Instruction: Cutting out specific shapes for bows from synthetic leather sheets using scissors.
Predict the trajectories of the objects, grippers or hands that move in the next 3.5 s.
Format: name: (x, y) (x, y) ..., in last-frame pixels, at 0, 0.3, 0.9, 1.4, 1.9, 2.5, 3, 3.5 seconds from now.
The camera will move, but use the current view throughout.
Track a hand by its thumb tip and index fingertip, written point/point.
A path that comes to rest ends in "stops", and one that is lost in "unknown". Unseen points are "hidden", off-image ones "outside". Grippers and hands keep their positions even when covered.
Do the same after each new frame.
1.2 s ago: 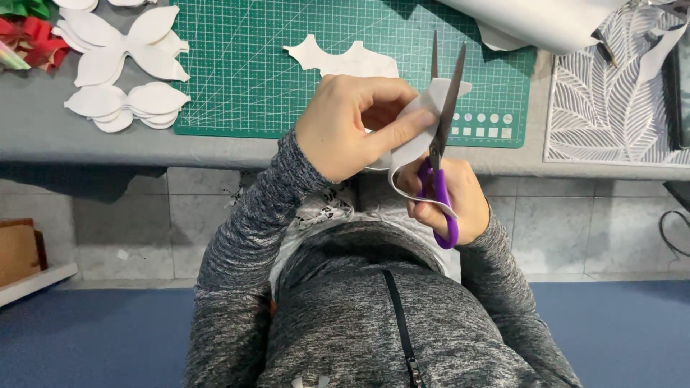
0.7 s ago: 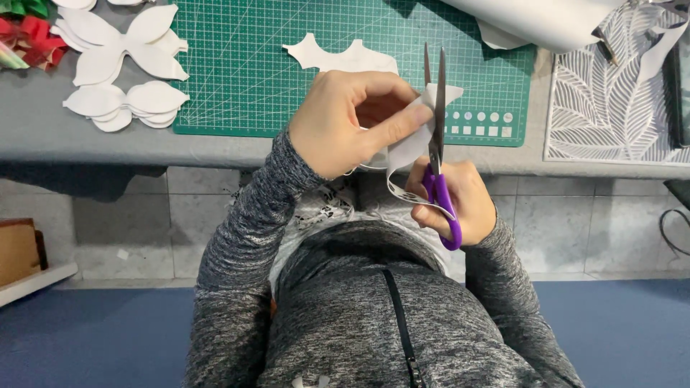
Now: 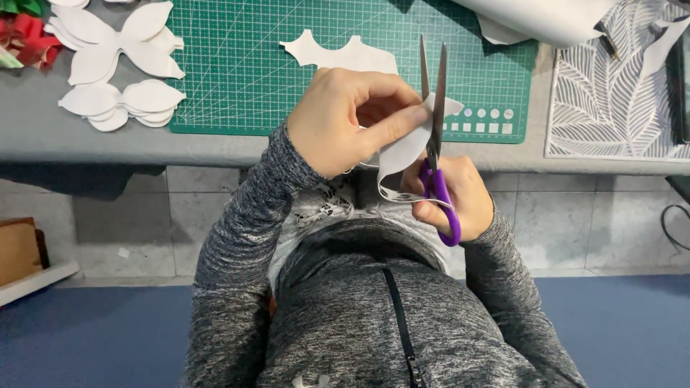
purple-handled scissors: (434, 151) (434, 151) (438, 147) (437, 143) (437, 143) (435, 151) (430, 164) (400, 232)
small white synthetic leather bow piece: (410, 140) (409, 142) (419, 142) (417, 140) (416, 141) (384, 117) (379, 131) (340, 223)
left hand: (421, 116)/(416, 115) (421, 117)/(416, 113) (432, 114)/(428, 115) (432, 111)/(429, 112) (431, 113)/(429, 117) (419, 114)/(420, 110) (408, 138)/(410, 124) (360, 223)/(362, 216)
right hand: (412, 211)/(425, 194) (408, 210)/(425, 194) (413, 203)/(414, 192) (408, 194)/(412, 186) (410, 193)/(412, 187) (415, 215)/(420, 187) (407, 229)/(428, 201) (393, 278)/(410, 250)

